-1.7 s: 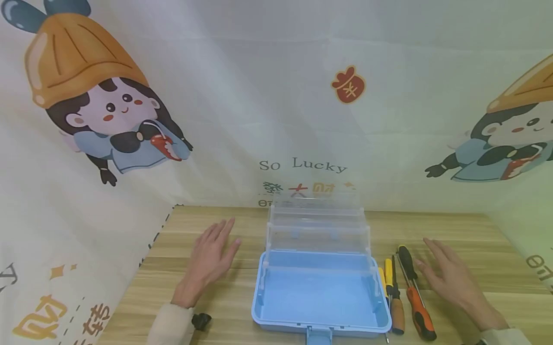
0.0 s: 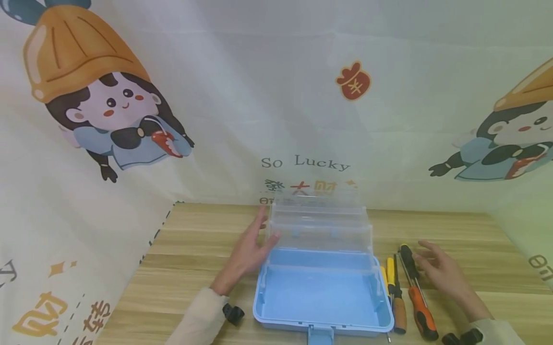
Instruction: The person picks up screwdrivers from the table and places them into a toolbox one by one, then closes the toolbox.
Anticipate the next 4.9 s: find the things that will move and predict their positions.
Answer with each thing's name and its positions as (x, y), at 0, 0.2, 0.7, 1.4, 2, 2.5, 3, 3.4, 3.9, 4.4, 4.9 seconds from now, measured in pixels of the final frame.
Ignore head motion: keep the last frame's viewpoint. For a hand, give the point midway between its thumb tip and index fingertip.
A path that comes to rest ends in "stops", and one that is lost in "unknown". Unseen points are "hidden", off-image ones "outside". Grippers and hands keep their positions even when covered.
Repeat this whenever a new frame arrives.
black and yellow screwdriver: (410, 268) (410, 268) (410, 268) (411, 268) (410, 268) (411, 266) (418, 262) (419, 260) (419, 256) (421, 251) (420, 245)
right hand: (399, 242) (397, 242) (394, 243) (391, 246) (391, 248) (395, 248) (397, 245) (400, 244) (399, 240) (399, 234) (398, 229)

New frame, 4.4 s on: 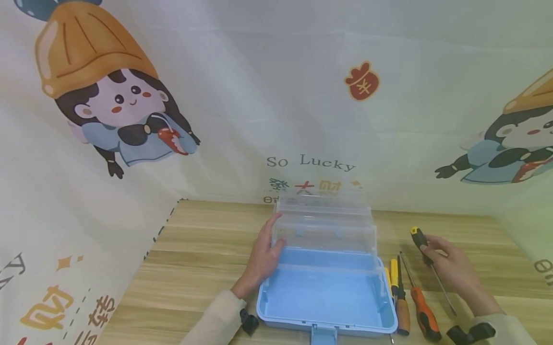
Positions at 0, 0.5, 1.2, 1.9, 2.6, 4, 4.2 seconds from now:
black and yellow screwdriver: (425, 253) (425, 247) (411, 245) (369, 246) (354, 248) (329, 265) (325, 269)
right hand: (404, 235) (402, 230) (388, 228) (349, 233) (334, 236) (312, 254) (310, 259)

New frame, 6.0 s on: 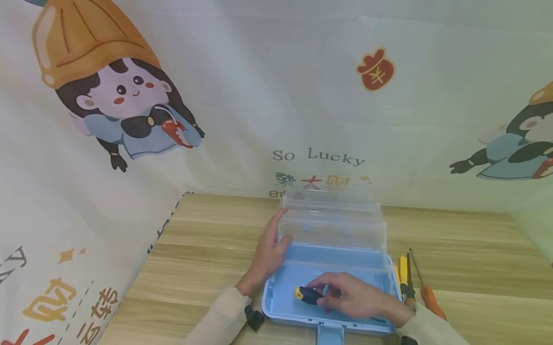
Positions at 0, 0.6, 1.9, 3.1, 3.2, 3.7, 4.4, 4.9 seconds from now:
black and yellow screwdriver: (321, 300) (322, 300) (324, 302) (327, 311) stops
right hand: (303, 286) (304, 288) (306, 289) (306, 286) (306, 286) (307, 284) (320, 280) (337, 272)

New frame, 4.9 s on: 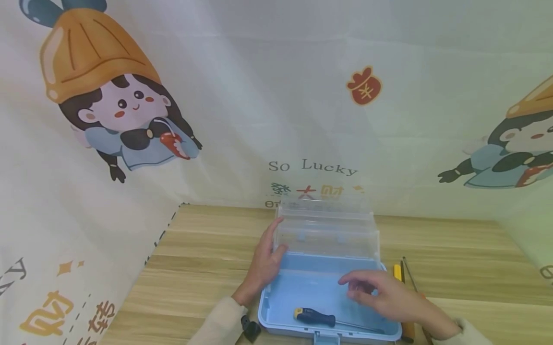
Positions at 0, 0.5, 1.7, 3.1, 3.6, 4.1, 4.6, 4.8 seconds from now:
orange and black screwdriver: (416, 291) (416, 291) (416, 291) (416, 291) (429, 301) stops
right hand: (333, 280) (349, 274) (397, 269) (406, 286) (403, 285) stops

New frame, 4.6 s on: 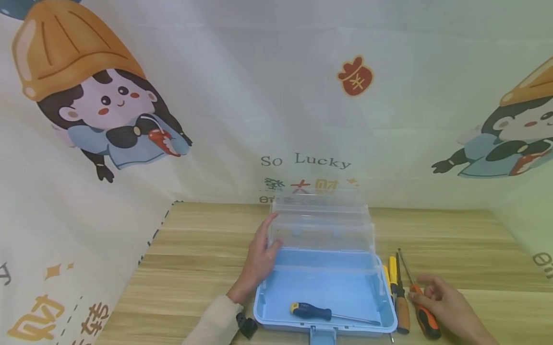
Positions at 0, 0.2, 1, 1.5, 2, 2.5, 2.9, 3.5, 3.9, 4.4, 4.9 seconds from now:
orange and black screwdriver: (419, 299) (419, 299) (421, 296) (422, 294) (423, 291) (425, 290) (426, 289) (427, 290) (430, 290) (430, 286) (425, 277)
right hand: (395, 277) (395, 277) (397, 278) (398, 277) (400, 273) (403, 271) (403, 269) (405, 270) (407, 270) (407, 268) (403, 259)

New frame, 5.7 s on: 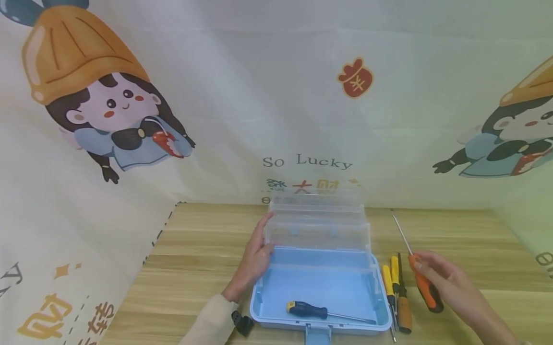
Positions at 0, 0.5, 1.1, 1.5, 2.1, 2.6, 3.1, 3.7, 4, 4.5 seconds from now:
orange and black screwdriver: (418, 268) (413, 263) (406, 259) (401, 258) (390, 257) (379, 257) (368, 260) (360, 263) (357, 267) (351, 273)
right hand: (396, 250) (391, 247) (382, 243) (379, 242) (368, 241) (358, 244) (349, 247) (342, 252) (338, 255) (332, 261)

